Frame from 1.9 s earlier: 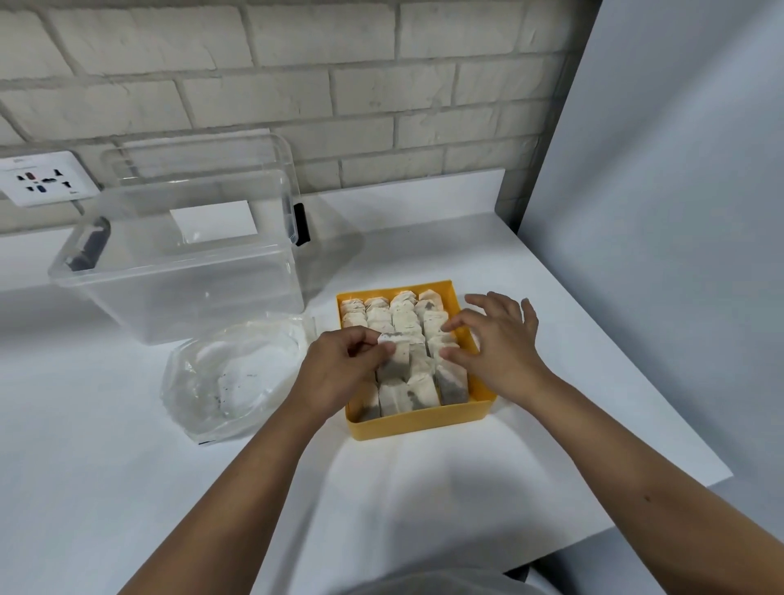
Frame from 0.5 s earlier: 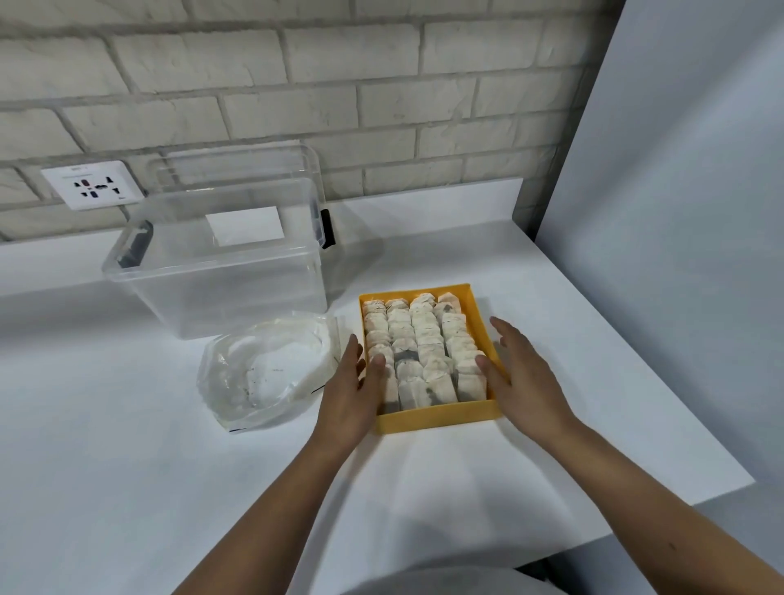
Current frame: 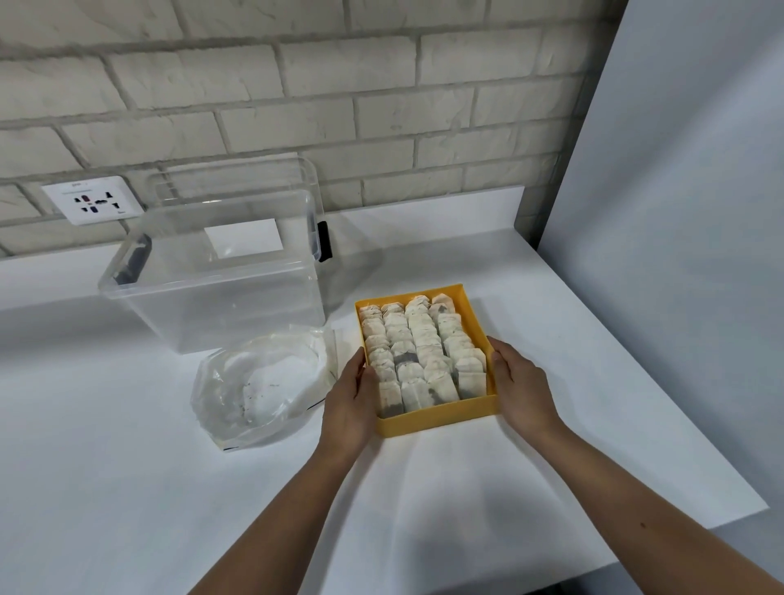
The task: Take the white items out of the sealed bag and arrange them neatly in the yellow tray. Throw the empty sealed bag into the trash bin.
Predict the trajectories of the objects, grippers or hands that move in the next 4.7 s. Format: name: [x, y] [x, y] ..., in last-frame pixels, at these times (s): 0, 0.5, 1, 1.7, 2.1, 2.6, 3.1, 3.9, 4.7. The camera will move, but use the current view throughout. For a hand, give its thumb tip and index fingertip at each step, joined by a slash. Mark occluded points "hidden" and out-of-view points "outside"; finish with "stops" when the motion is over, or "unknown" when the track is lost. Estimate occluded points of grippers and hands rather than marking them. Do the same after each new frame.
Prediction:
yellow tray of white sachets: [425, 358] [411, 312] [405, 282] [403, 270] [402, 271] [400, 261] [407, 262] stops
clear plastic zip bag: [263, 386] [263, 386] [263, 386] [263, 386] [263, 386] [263, 386] [263, 386] [257, 377] [394, 433]
left hand: [368, 363]/[381, 343] [361, 315]/[364, 296] [358, 282]/[357, 269] [360, 263]/[359, 254] [357, 259]/[350, 253] [359, 281]/[360, 270] [219, 369]/[199, 344] [196, 391]/[188, 373] [315, 415]/[324, 415]
right hand: [498, 351]/[485, 336] [474, 297]/[463, 289] [460, 264]/[452, 259] [455, 251]/[447, 247] [443, 252]/[453, 242] [420, 267]/[428, 243] [312, 355]/[336, 340] [292, 366]/[307, 358] [453, 461]/[458, 402]

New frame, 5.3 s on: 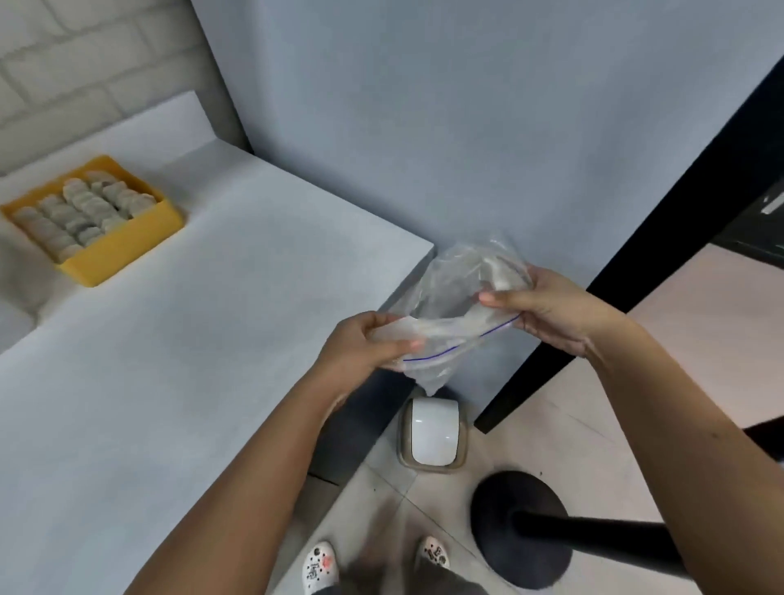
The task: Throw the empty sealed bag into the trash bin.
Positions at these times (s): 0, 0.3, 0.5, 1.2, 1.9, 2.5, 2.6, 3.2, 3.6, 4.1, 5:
clear plastic zip bag: [453, 313] [482, 336] [476, 358] [469, 428] [438, 441] [429, 443] [424, 449] [418, 449] [419, 448] hidden hidden
white trash bin swing lid: [435, 432] [435, 432] [435, 432] [435, 432] [437, 412] [437, 411] [436, 412] [432, 411] [431, 411] [429, 423] [430, 428]
left hand: [422, 344]/[409, 325] [443, 365]/[439, 359] [442, 376]/[439, 372] [426, 424]/[425, 393] [419, 424]/[428, 391] [417, 418]/[426, 392] [417, 419]/[427, 394] [413, 415]/[423, 390] [412, 415]/[422, 390] [414, 413]/[409, 406] [415, 420]/[410, 412]
right hand: [480, 308]/[470, 277] [493, 339]/[500, 316] [481, 367]/[491, 338] [476, 440]/[486, 433] [446, 448]/[453, 444] [446, 460]/[442, 443] [446, 468]/[436, 448] [425, 451]/[421, 438] [424, 453]/[425, 448] [458, 432]/[466, 426] [456, 444]/[463, 435]

